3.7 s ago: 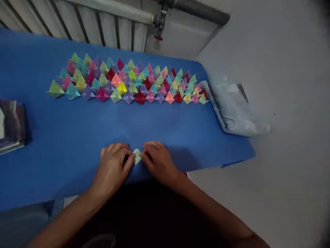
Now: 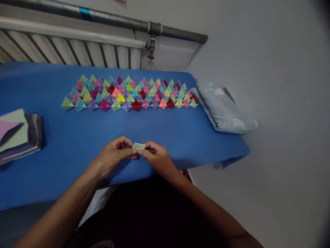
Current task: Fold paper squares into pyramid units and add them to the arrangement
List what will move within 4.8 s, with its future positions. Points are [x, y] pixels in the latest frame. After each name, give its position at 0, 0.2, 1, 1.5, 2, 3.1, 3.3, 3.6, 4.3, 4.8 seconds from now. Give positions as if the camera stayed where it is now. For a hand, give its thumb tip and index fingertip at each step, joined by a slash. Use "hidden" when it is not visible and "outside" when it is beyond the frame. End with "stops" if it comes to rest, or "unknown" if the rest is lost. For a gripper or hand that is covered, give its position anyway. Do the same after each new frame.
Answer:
light green folded origami paper: [139, 147] [138, 149] [137, 153] [136, 152] [136, 150] [136, 150] [136, 150] [136, 150] [135, 151] [135, 157]
left hand: [139, 150]/[131, 148] [136, 151]/[136, 149] [133, 157]/[137, 152] [132, 156]/[135, 154] [134, 150]/[132, 156] [126, 161]/[138, 152] [123, 162]/[136, 152] [122, 163]/[136, 154] [135, 152]/[135, 147] [130, 154]/[134, 153]
right hand: [138, 150]/[140, 152] [140, 150]/[141, 155] [141, 157]/[137, 154] [140, 155]/[138, 155] [139, 150]/[140, 153] [140, 149]/[141, 152] [142, 149]/[141, 152] [142, 149]/[142, 152] [144, 152]/[138, 147] [138, 154]/[135, 154]

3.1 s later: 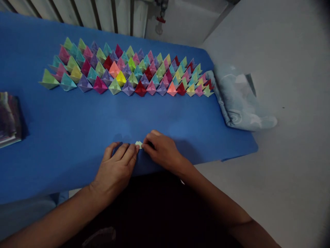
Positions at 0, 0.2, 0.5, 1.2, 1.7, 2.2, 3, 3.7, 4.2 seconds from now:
light green folded origami paper: [139, 145] [139, 145] [139, 145] [138, 145] [138, 152] [140, 112] [136, 104] stops
left hand: [129, 158]/[142, 148] [125, 159]/[140, 147] [123, 160]/[139, 149] [138, 147]/[138, 141] [132, 151]/[137, 148] [137, 108]/[138, 110] [135, 104]/[136, 104] [126, 98]/[131, 100] [129, 100]/[129, 104]
right hand: [143, 143]/[145, 147] [145, 144]/[145, 147] [145, 143]/[146, 147] [148, 146]/[141, 142] [141, 150]/[138, 149] [140, 110]/[138, 111] [138, 103]/[135, 104] [143, 103]/[143, 105] [141, 106]/[143, 108]

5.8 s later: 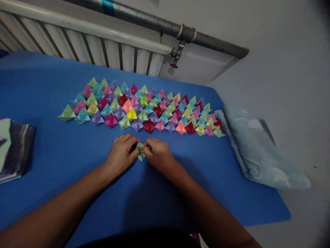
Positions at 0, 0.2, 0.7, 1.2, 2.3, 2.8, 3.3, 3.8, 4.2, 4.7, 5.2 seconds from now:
right hand: [145, 147]/[147, 152] [144, 146]/[144, 149] [144, 145]/[144, 148] [142, 146]/[144, 149] [148, 149]/[142, 148] [147, 150]/[140, 151] [147, 150]/[143, 148] [148, 148]/[144, 150] [145, 145]/[144, 148] stops

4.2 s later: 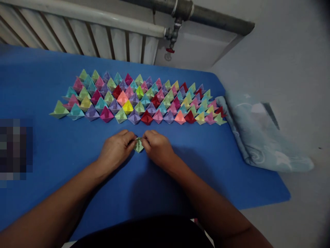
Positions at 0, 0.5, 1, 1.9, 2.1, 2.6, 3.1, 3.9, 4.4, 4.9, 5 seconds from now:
left hand: [134, 141]/[134, 144] [135, 141]/[134, 144] [135, 140]/[135, 144] [136, 143]/[135, 144] [137, 143]/[135, 143] [137, 144]/[135, 143] [131, 138]/[133, 138] [138, 138]/[141, 137] [135, 144]/[135, 144] [136, 138]/[139, 134] [135, 139]/[142, 135]
right hand: [144, 138]/[143, 141] [141, 138]/[141, 140] [141, 138]/[142, 141] [145, 144]/[143, 140] [143, 143]/[143, 140] [144, 143]/[142, 140] [148, 139]/[147, 138] [140, 157]/[141, 153] [150, 146]/[147, 151] [145, 147]/[146, 141] [147, 148]/[143, 141]

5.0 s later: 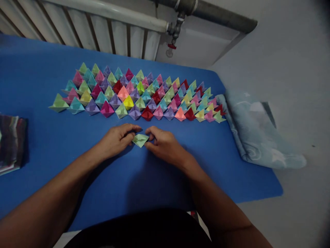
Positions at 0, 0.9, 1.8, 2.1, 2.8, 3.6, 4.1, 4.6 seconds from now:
left hand: [136, 133]/[142, 130] [139, 140]/[137, 143] [137, 140]/[136, 143] [139, 141]/[137, 141] [140, 140]/[137, 143] [138, 142]/[136, 143] stops
right hand: [147, 143]/[144, 136] [148, 138]/[147, 143] [146, 137]/[144, 141] [149, 143]/[147, 141] [147, 140]/[148, 143] [145, 142]/[147, 142] [144, 143]/[146, 141] [144, 139]/[144, 141]

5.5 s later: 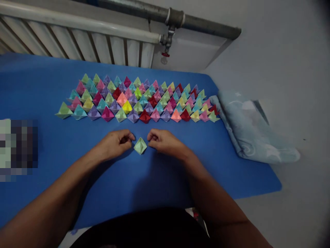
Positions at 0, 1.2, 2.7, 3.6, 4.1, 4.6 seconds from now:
left hand: [133, 143]/[135, 141] [137, 151]/[138, 152] [129, 144]/[130, 143] [137, 143]/[135, 146] [137, 144]/[135, 146] [130, 142]/[133, 142]
right hand: [150, 143]/[148, 142] [149, 151]/[145, 153] [157, 140]/[156, 142] [144, 140]/[145, 143] [148, 143]/[148, 143] [151, 149]/[147, 153]

